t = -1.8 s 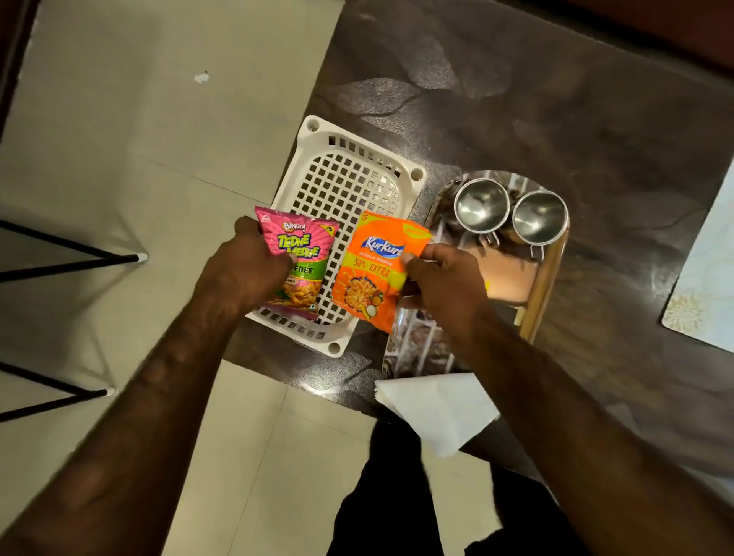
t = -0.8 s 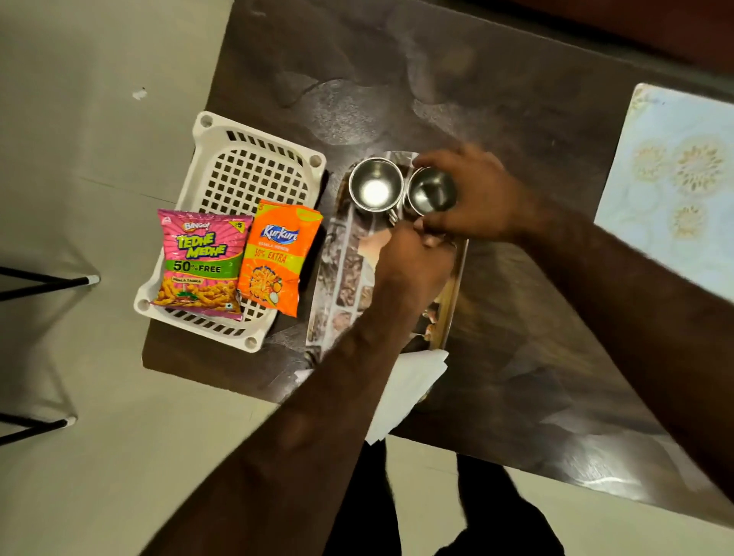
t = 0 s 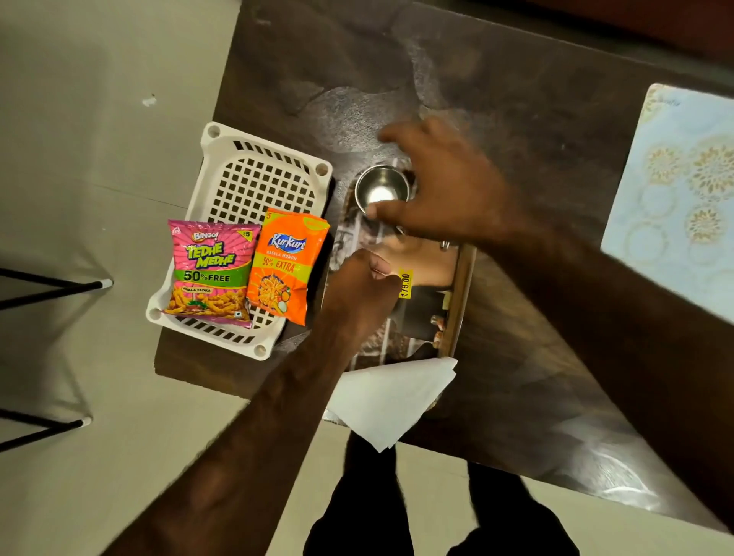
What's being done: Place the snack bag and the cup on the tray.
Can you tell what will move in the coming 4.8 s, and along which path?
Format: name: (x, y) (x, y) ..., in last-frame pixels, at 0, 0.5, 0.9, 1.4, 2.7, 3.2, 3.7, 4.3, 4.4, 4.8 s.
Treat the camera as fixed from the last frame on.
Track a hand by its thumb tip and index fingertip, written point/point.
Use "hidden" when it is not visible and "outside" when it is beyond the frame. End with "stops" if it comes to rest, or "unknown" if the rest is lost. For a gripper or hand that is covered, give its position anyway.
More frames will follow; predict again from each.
orange Kurkure snack bag: (287, 265) (287, 265) (287, 265) (287, 265) (287, 265) (287, 265) (292, 261) (433, 304) (433, 298) (432, 285)
folded white paper napkin: (388, 397) (388, 397) (388, 397) (402, 395) (382, 372) stops
left hand: (396, 278)/(392, 272) (380, 298)/(391, 298) (377, 312)/(382, 308) (391, 386)/(388, 339) (357, 350)/(341, 352) (283, 327)/(269, 364) (274, 297)/(275, 324) (355, 317)/(357, 330) (353, 318)/(356, 331) (264, 294)/(269, 302)
right hand: (371, 209)/(382, 136) (361, 200)/(400, 165) (366, 181)/(409, 151) (480, 321)/(463, 309) (413, 360)/(420, 348) (336, 305)/(351, 304) (308, 285)/(309, 267) (445, 316)/(452, 305) (445, 309)/(460, 301) (467, 291)/(483, 282)

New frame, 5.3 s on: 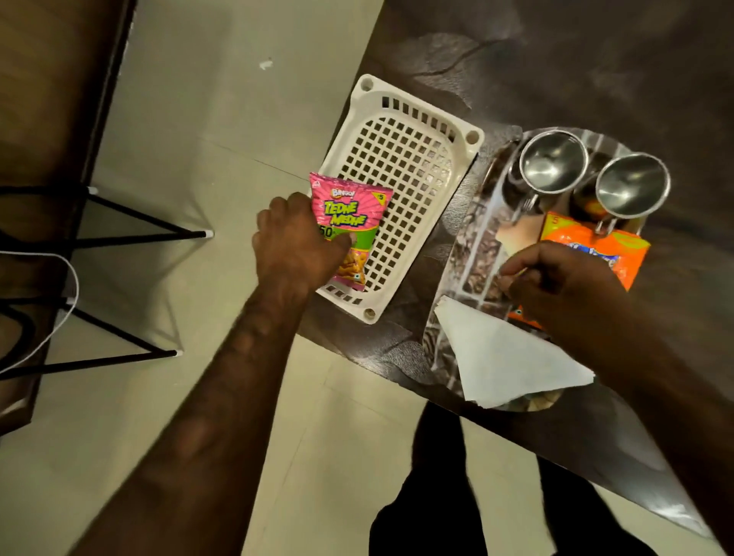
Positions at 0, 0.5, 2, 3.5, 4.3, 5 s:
pink Tedhe Medhe snack bag: (346, 232) (438, 259) (507, 256) (499, 259) stops
orange Kurkure snack bag: (583, 264) (583, 264) (583, 278) (583, 293) stops
oval patterned serving tray: (530, 264) (530, 264) (530, 264) (530, 264) (530, 264) (554, 284)
white plastic basket: (384, 197) (384, 197) (384, 197) (348, 245) (343, 241) (343, 241)
left hand: (349, 233)/(308, 216) (436, 270)/(409, 235) (515, 259)/(469, 229) (316, 336)/(315, 329) (453, 405)/(460, 398) (482, 405)/(466, 392)
right hand: (506, 285)/(502, 282) (458, 273)/(467, 261) (570, 304)/(588, 267) (395, 205)/(391, 152) (573, 108)/(585, 133) (658, 117)/(642, 146)

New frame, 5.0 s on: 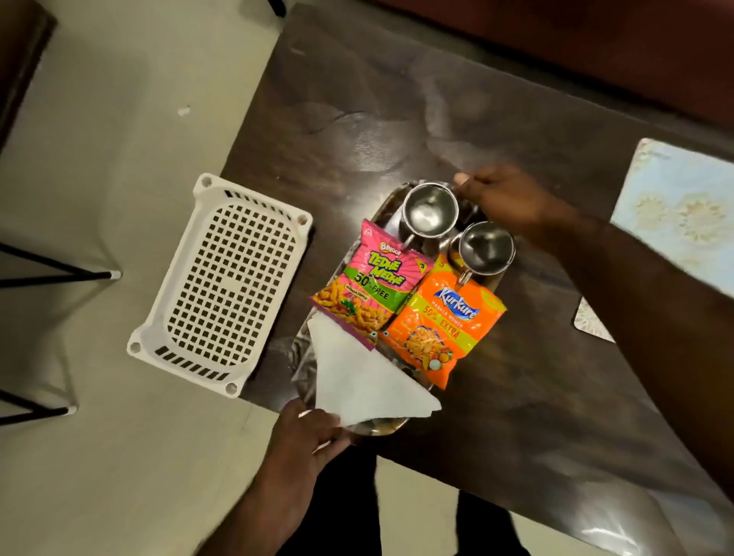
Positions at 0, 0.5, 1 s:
oval patterned serving tray: (401, 310) (570, 328) (731, 300)
left hand: (341, 425)/(328, 414) (467, 372)/(465, 345) (640, 272)/(643, 254)
right hand: (461, 177)/(456, 198) outside/(730, 272) outside

